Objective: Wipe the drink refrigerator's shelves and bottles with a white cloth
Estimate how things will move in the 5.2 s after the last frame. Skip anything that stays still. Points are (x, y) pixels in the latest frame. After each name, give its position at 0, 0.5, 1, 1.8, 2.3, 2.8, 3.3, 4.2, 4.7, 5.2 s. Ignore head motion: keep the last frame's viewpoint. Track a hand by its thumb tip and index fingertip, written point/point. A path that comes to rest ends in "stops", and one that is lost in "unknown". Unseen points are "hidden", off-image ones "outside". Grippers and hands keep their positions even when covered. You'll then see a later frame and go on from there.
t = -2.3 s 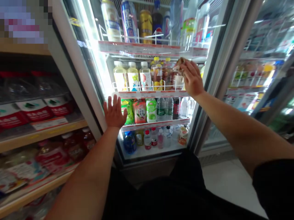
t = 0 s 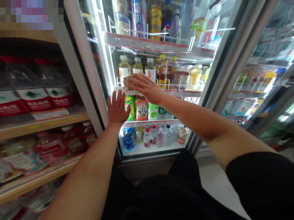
crumpled off-white cloth: (129, 82) (124, 81) (128, 59) (146, 86) (177, 54) (163, 89) (195, 57) (174, 76) (149, 111) (147, 98)
right hand: (140, 88)/(126, 83) (135, 87)/(121, 79) (142, 66)/(128, 57) (154, 91)/(145, 88) (182, 63)/(176, 53) (171, 91)/(161, 89) (196, 66)/(194, 55) (178, 86)/(171, 76) (156, 116)/(147, 115) (155, 103)/(146, 99)

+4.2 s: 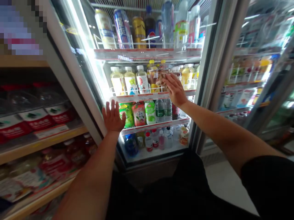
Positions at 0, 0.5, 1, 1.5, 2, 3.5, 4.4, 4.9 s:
crumpled off-white cloth: (163, 79) (144, 116) (140, 104) (133, 117) (129, 115) (150, 125) (156, 117) (162, 87)
right hand: (168, 88)/(160, 80) (152, 120)/(142, 120) (149, 108)/(139, 106) (140, 119)/(131, 118) (136, 119)/(127, 117) (155, 127)/(148, 127) (164, 120)/(155, 119) (167, 95)/(159, 87)

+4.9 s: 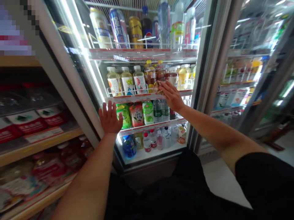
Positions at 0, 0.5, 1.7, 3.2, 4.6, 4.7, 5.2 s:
crumpled off-white cloth: (159, 87) (161, 111) (145, 72) (141, 71) (135, 76) (119, 61) (134, 99)
left hand: (122, 114)/(114, 103) (121, 114)/(114, 103) (121, 114)/(115, 103) (139, 75)/(143, 68) (129, 78)/(135, 72) (117, 66)/(119, 57) (127, 100)/(138, 96)
right hand: (165, 95)/(157, 88) (168, 113)/(161, 109) (152, 78)/(143, 67) (155, 86)/(154, 68) (151, 92)/(155, 66) stops

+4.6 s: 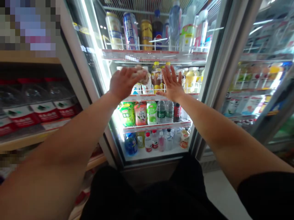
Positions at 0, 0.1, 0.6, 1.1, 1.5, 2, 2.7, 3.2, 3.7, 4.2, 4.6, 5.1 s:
crumpled off-white cloth: (141, 76) (128, 61) (138, 98) (119, 69) (127, 77) (133, 102) (125, 106) (139, 116) (139, 106) (140, 95) (146, 83) (145, 81)
left hand: (136, 78)/(142, 72) (125, 66)/(127, 58) (132, 99)/(143, 95) (119, 79)/(119, 66) (120, 83)/(126, 72) (125, 103)/(132, 96) (118, 107)/(124, 100) (130, 117)/(141, 113) (132, 108)/(140, 102) (144, 95)/(137, 80) (135, 110)/(134, 97) (134, 109)/(134, 97)
right hand: (155, 92)/(162, 68) (155, 92)/(162, 68) (156, 93)/(162, 68) (156, 92)/(162, 68) (156, 92)/(162, 68) (155, 91)/(162, 69) (155, 92)/(162, 69) (156, 93)/(161, 70) (156, 93)/(161, 70) (146, 99)/(137, 89) (150, 86)/(143, 83) (152, 85)/(141, 81)

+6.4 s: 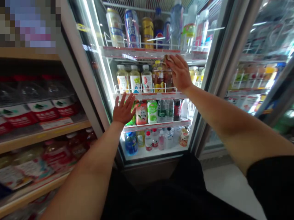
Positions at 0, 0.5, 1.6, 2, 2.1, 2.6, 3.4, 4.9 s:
crumpled off-white cloth: (168, 61) (181, 58) (152, 80) (144, 86) (141, 87) (129, 86) (132, 63) (166, 109)
right hand: (169, 70)/(163, 63) (183, 67)/(177, 59) (158, 83)/(149, 81) (150, 89)/(141, 84) (146, 90)/(138, 87) (135, 90)/(125, 87) (137, 70)/(129, 66) (171, 110)/(163, 110)

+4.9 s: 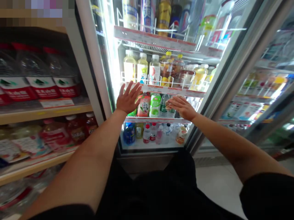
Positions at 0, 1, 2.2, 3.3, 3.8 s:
crumpled off-white cloth: (170, 104) (154, 89) (148, 70) (132, 72) (141, 62)
left hand: (142, 98)/(141, 86) (152, 95)/(158, 83) (143, 77)/(148, 71) (129, 79)/(133, 71) (138, 74)/(145, 61)
right hand: (175, 106)/(167, 104) (154, 90)/(148, 75) (171, 97)/(171, 85) stops

